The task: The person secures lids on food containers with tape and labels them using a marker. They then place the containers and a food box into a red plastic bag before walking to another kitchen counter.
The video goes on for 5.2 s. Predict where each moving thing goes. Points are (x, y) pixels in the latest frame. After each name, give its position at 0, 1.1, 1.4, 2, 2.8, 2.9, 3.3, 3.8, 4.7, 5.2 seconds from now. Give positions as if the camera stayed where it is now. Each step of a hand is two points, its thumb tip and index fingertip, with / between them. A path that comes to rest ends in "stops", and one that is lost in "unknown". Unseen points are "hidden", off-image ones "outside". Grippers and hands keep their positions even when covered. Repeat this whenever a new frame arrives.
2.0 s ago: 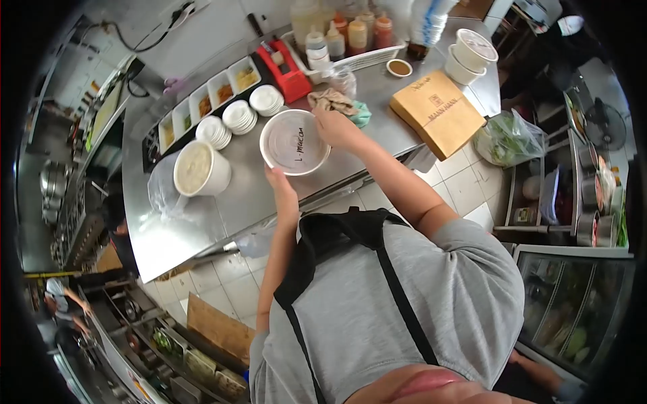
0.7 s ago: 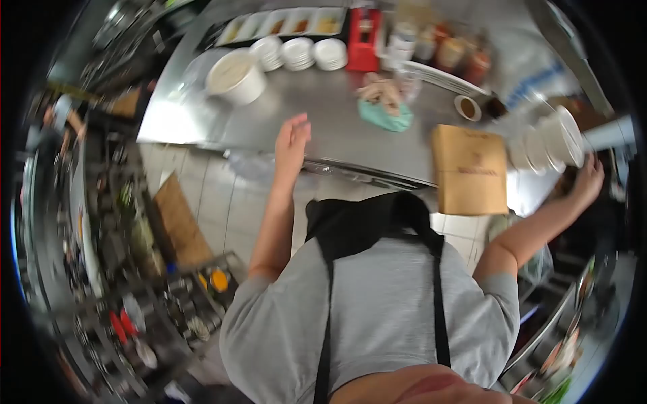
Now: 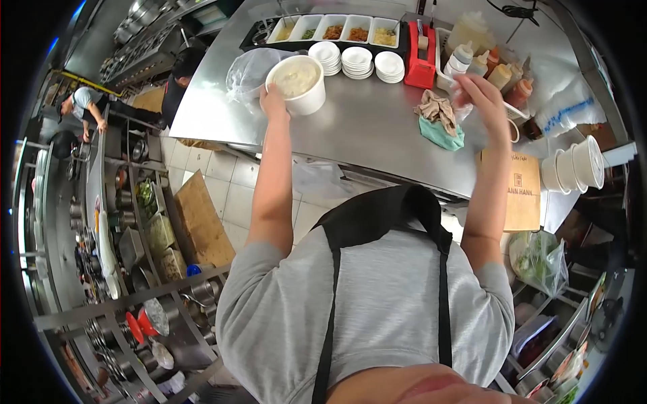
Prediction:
white tub of pale food with clear lid: (297, 84) (336, 104) (336, 104) (336, 104) (336, 104) (336, 104) (337, 105) (358, 107) (370, 116) (370, 116)
strip of clear tape: hidden hidden (423, 77) (418, 104) (337, 113) (337, 116) (337, 101) hidden hidden hidden
left hand: (272, 81)/(274, 79) (424, 70)/(416, 77) (427, 70)/(414, 68) (309, 29)/(306, 29) (312, 113)/(301, 115) (311, 114)/(302, 115) (314, 84)/(316, 103) (333, 97)/(337, 118) (409, 66)/(407, 65) (428, 67)/(417, 73)
right hand: (466, 77)/(456, 77) (424, 180)/(427, 191) (427, 180)/(429, 188) (438, 119)/(451, 132) (364, 103)/(378, 111) (367, 108)/(380, 113) (369, 74)/(360, 92) (367, 86)/(385, 81) (425, 64)/(427, 72) (420, 165)/(419, 177)

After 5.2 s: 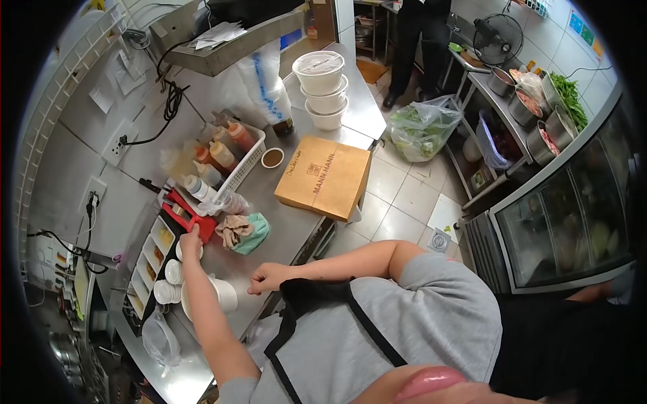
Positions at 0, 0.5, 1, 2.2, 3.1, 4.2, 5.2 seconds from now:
strip of clear tape: hidden (197, 238) (229, 285) (215, 302) hidden hidden hidden
left hand: (196, 220)/(199, 230) (198, 230)/(194, 237) (153, 267)/(143, 260) (187, 307)/(198, 299) (199, 305)/(208, 302) (195, 322)/(202, 297) (234, 317)/(216, 308)
right hand: (250, 289)/(262, 290) (257, 283)/(267, 284) (247, 291)/(258, 287) (236, 293)/(246, 285) (209, 289)/(219, 268) (216, 255)/(211, 256) (160, 204)/(163, 200)

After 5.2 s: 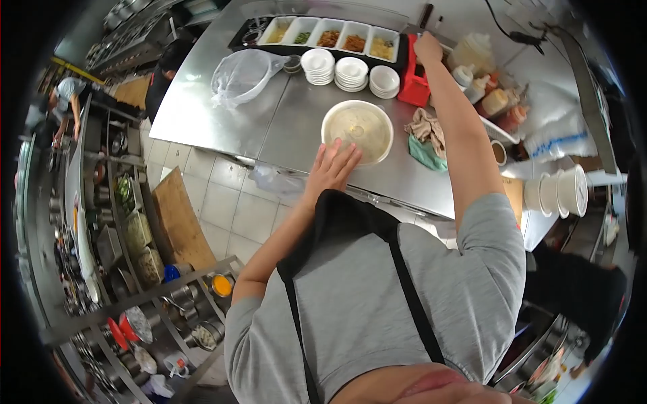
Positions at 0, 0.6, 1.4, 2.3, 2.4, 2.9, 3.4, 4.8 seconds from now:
marker pen: (436, 28) (451, 48) (486, 111) (380, 102) (373, 108) (396, 146) (426, 153) (436, 27)
black marker cap: hidden hidden (361, 182) (353, 177) (353, 178) (366, 165) (398, 171) hidden
left hand: (348, 169)/(358, 149) (341, 162)/(343, 140) (377, 181)/(360, 183) (357, 174)/(344, 174) (358, 173)/(346, 172) (382, 163)/(374, 156) (419, 173)/(399, 177) (319, 184)/(316, 172)
right hand: (419, 36)/(421, 37) (434, 20)/(438, 22) (478, 114)/(470, 96) (364, 116)/(364, 114) (365, 116)/(367, 113) (393, 165)/(389, 158) (439, 158)/(432, 149) (427, 21)/(434, 24)

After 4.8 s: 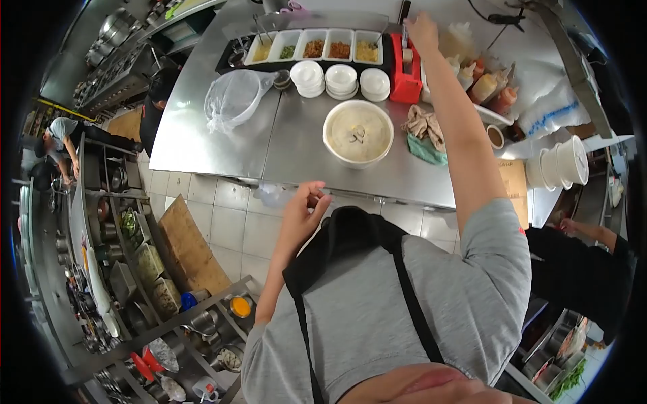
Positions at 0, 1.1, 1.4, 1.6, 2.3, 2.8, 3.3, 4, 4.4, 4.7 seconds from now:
red plastic bag: hidden hidden hidden hidden (451, 222) (451, 222) (451, 222) (444, 217) (435, 215) (444, 218)
clear plastic drawer: hidden hidden hidden hidden (435, 232) (458, 234) stops
left hand: (327, 196)/(322, 185) (421, 184)/(421, 175) (418, 184)/(419, 175) (418, 184)/(419, 176) (419, 184)/(421, 179) (419, 183)/(421, 178) (418, 183)/(420, 177) (443, 231)/(443, 227) (446, 224)/(451, 211) (453, 218)/(457, 202)
right hand: (407, 18)/(414, 19) (443, 185)/(438, 183) (440, 185)/(434, 183) (441, 185)/(435, 183) (432, 236)/(428, 234) (436, 204)/(437, 197) (441, 211)/(440, 201) (478, 206)/(474, 198) (489, 212)/(483, 203) (482, 215)/(478, 210)

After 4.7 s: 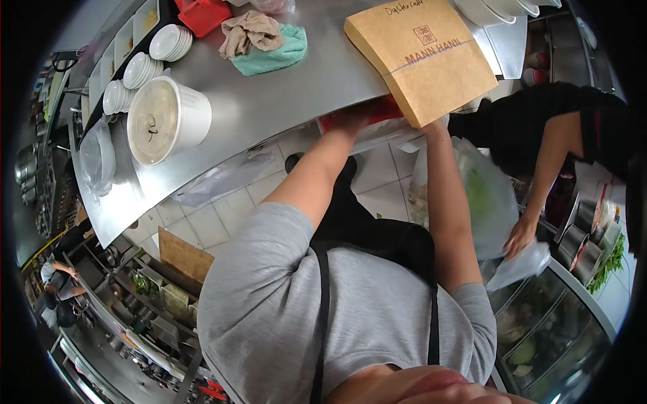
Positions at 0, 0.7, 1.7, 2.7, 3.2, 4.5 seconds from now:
red plastic bag: (364, 116) (350, 120) (389, 124) (458, 221) (439, 158) (313, 228)
left hand: (382, 107)/(379, 86) (391, 101)/(389, 93) (402, 104)/(403, 96) (369, 89)/(378, 75) (392, 156)/(394, 131) (319, 191)/(316, 181)
right hand: (419, 88)/(412, 82) (420, 88)/(417, 82) (424, 148)/(425, 148) (443, 187)/(444, 188) (466, 148)/(470, 145) (350, 188)/(343, 178)

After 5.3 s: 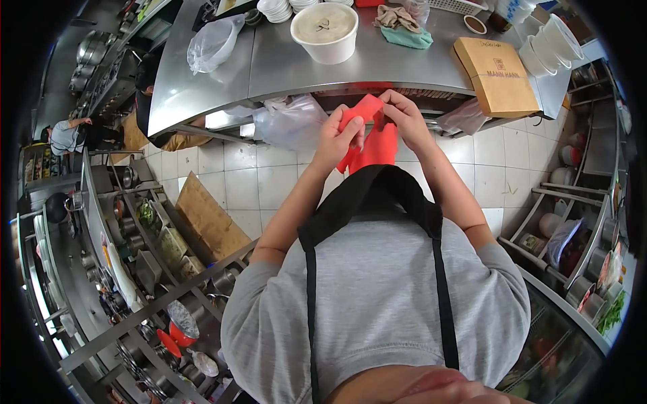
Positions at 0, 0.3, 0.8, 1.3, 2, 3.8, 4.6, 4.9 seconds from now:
white lidded tub with long handwritten label: (562, 38) (562, 38) (562, 38) (562, 38) (562, 38) (562, 38) (562, 38) (561, 17)
red plastic bag: (371, 136) (359, 146) (377, 121) (359, 138) (282, 151) hidden outside (304, 14)
left hand: (362, 121)/(358, 120) (345, 121)/(343, 121) (314, 132)/(312, 136) (351, 120)/(342, 95) (198, 145)/(209, 139) unknown
right hand: (382, 105)/(379, 107) (370, 111)/(368, 114) (449, 97)/(443, 89) (397, 97)/(383, 93) (363, 153)/(353, 148) unknown

